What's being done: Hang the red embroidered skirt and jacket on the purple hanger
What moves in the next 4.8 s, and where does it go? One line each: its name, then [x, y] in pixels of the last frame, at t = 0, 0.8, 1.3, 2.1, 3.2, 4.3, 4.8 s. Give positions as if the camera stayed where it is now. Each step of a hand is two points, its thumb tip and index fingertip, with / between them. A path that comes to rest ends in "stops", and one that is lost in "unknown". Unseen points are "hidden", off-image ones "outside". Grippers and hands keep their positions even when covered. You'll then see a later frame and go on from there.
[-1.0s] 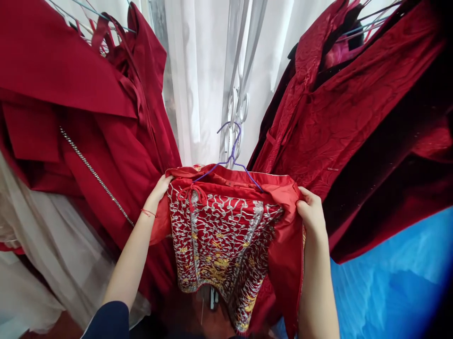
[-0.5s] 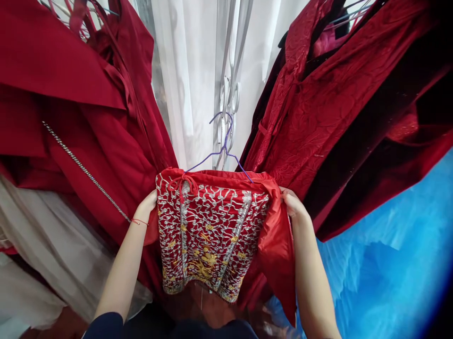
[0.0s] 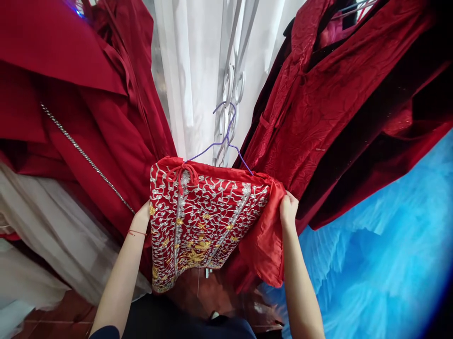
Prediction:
red embroidered jacket: [268, 235] [269, 249] [271, 262] [205, 259] [195, 250] [207, 277] [214, 278]
red embroidered skirt: [202, 221] [218, 226] [231, 202] stops
left hand: [158, 184]/[164, 185] [167, 181]/[166, 181] [231, 209]/[242, 215] [196, 196]/[199, 201] [200, 221]/[186, 225] unknown

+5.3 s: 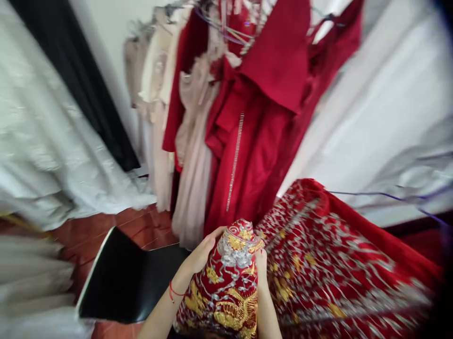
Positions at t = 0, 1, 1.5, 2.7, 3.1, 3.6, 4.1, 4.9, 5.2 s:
red embroidered jacket: [225, 287] [91, 274] [107, 268] [100, 288] [109, 286] [118, 296] [122, 276] stops
red embroidered skirt: [333, 264] [333, 264] [333, 264] [333, 264] [333, 264] [333, 264] [333, 264] [298, 265] [301, 268]
black chair: [131, 281] [131, 281] [131, 281] [148, 293] [159, 303] [173, 319] [224, 280] stops
left hand: [216, 236]/[232, 230] [41, 265]/[38, 268] [94, 265]/[89, 263] [83, 315]/[84, 313] [86, 312]/[86, 308] [101, 325]/[98, 325] [176, 267]/[170, 260] [311, 191]/[301, 187] [312, 197]/[302, 195]
right hand: [251, 243]/[244, 252] [64, 236]/[70, 231] [87, 263]/[82, 263] [167, 287]/[164, 284] [181, 299]/[180, 300] [197, 291]/[195, 294] [334, 271]/[324, 259] outside [342, 236]/[348, 232]

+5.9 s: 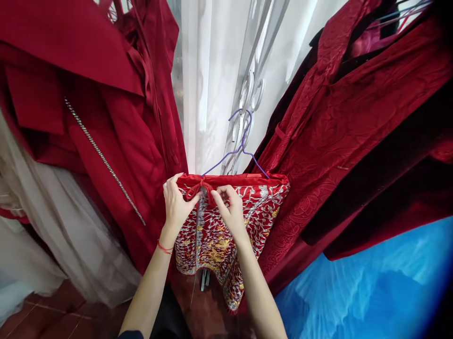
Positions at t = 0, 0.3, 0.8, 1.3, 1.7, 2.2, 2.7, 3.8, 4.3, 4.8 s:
left hand: [199, 191]/[183, 173] [193, 192]/[184, 175] [187, 195]/[172, 177] [186, 197]/[186, 194] [178, 194]/[180, 193] [168, 202]/[172, 206] [194, 177]/[198, 174] [176, 161]/[178, 182] [172, 217]/[170, 217] [178, 166]/[177, 160]
right hand: [214, 192]/[216, 196] [208, 196]/[210, 196] [201, 191]/[203, 190] [212, 195]/[211, 194] [259, 188]/[262, 188] [250, 199]/[246, 201] [200, 179]/[200, 179] [258, 180]/[258, 182] [258, 181]/[266, 180] [228, 198]/[225, 196]

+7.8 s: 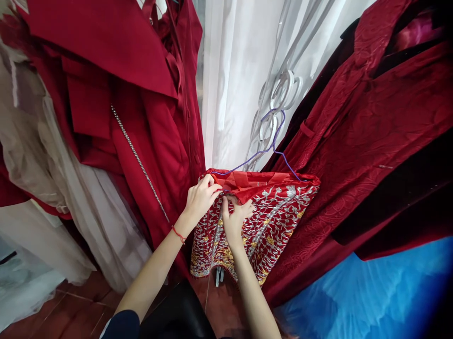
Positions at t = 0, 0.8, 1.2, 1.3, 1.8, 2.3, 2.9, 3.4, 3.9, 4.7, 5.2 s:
red embroidered skirt: [246, 224] [249, 225] [246, 225] [245, 227] [248, 232] [246, 236] [242, 243] [223, 247] [226, 242] [240, 257] [248, 263]
left hand: [220, 190]/[219, 188] [218, 187]/[216, 186] [209, 181]/[200, 170] [207, 179]/[201, 170] [209, 174]/[204, 170] [199, 172]/[199, 177] [215, 193]/[213, 196] [196, 192]/[194, 197] [185, 199]/[187, 197] [203, 206]/[207, 203] [212, 199]/[211, 199]
right hand: [226, 198]/[224, 198] [218, 219]/[217, 225] [236, 216]/[242, 210] [254, 216]/[258, 210] [306, 190]/[332, 191] [320, 184]/[318, 185] [318, 198]/[310, 201] [256, 227]/[257, 224] [265, 211]/[265, 211] [263, 222]/[273, 226] [279, 215]/[285, 212]

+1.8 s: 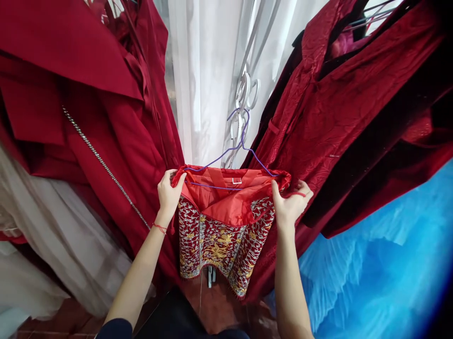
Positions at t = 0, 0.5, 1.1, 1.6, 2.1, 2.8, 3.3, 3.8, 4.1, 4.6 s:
red embroidered skirt: [225, 228] [224, 232] [222, 239] [205, 246] [207, 240] [221, 253] [228, 258] [231, 259] [226, 262] [199, 279]
left hand: [184, 175]/[178, 171] [174, 173]/[174, 179] [193, 193]/[192, 197] [174, 194]/[172, 200] [162, 203]/[164, 200] [183, 208]/[188, 204] [190, 199]/[190, 200] [204, 216]/[195, 208] [200, 215]/[196, 217] [215, 250]/[194, 226]
right hand: [274, 181]/[295, 180] [286, 175]/[285, 176] [286, 188]/[281, 192] [237, 222]/[238, 219] [242, 206]/[243, 205] [240, 216]/[250, 219] [254, 207]/[260, 204] [254, 214]/[266, 213] [236, 206]/[244, 216] [188, 226]/[190, 229]

